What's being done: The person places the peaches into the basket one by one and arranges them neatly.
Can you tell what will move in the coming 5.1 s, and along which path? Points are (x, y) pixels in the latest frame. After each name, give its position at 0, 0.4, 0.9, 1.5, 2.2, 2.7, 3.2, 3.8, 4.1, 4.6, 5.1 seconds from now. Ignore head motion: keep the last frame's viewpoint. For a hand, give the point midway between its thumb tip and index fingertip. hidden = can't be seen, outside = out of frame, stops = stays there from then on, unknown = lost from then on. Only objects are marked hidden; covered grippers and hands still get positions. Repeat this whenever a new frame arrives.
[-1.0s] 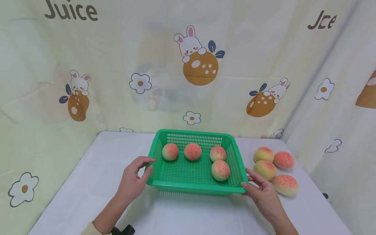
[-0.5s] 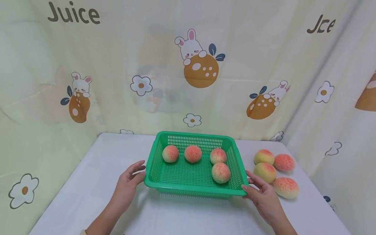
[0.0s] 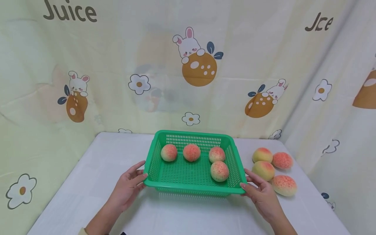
right hand: (246, 174) (248, 174) (262, 174) (287, 173) (291, 173) (288, 174) (288, 177) (286, 178) (288, 178) (287, 178) (283, 178)

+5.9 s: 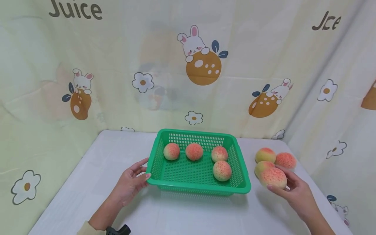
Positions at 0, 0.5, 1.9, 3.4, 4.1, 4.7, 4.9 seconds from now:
red-speckled pale peach: (273, 179) (266, 170) (228, 155) (202, 152) (201, 157) (199, 162) (198, 165)
right hand: (274, 172) (268, 165) (230, 151) (207, 150) (206, 157) (206, 160) (207, 161)

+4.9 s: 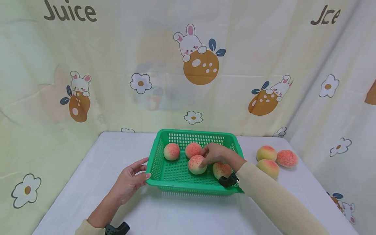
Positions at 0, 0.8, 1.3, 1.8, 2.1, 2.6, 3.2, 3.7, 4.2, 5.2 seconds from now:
right hand: (207, 160) (208, 160) (206, 161) (213, 152) (221, 149) (242, 144) (271, 146) (285, 151) (297, 153) (291, 149)

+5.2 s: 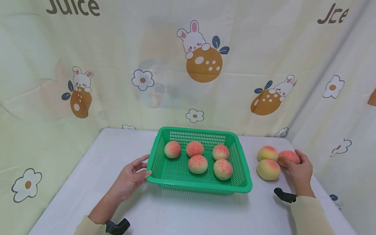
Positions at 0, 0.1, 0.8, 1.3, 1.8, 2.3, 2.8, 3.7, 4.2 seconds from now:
mostly red peach: (289, 159) (289, 159) (289, 160) (289, 159) (289, 159) (289, 160) (292, 160) (282, 158) (273, 158)

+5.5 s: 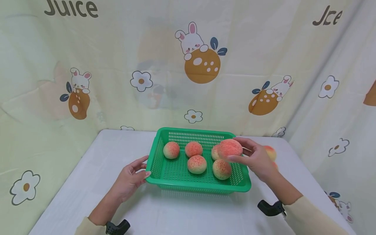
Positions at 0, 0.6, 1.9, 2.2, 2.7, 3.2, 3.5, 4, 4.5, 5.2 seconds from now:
mostly red peach: (230, 150) (218, 149) (189, 146) (180, 149) (175, 154) (173, 158) (173, 160) (170, 164) stops
right hand: (235, 146) (224, 144) (194, 142) (186, 146) (180, 150) (179, 154) (178, 156) (178, 156) stops

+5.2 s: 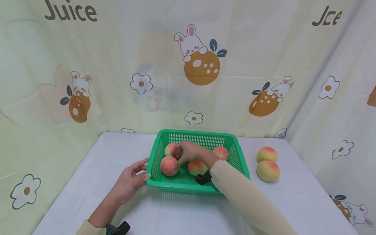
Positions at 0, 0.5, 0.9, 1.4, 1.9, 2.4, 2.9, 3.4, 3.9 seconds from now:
right hand: (180, 160) (184, 155) (190, 153) (200, 148) (214, 145) (235, 143) (252, 148) (270, 159) (281, 163)

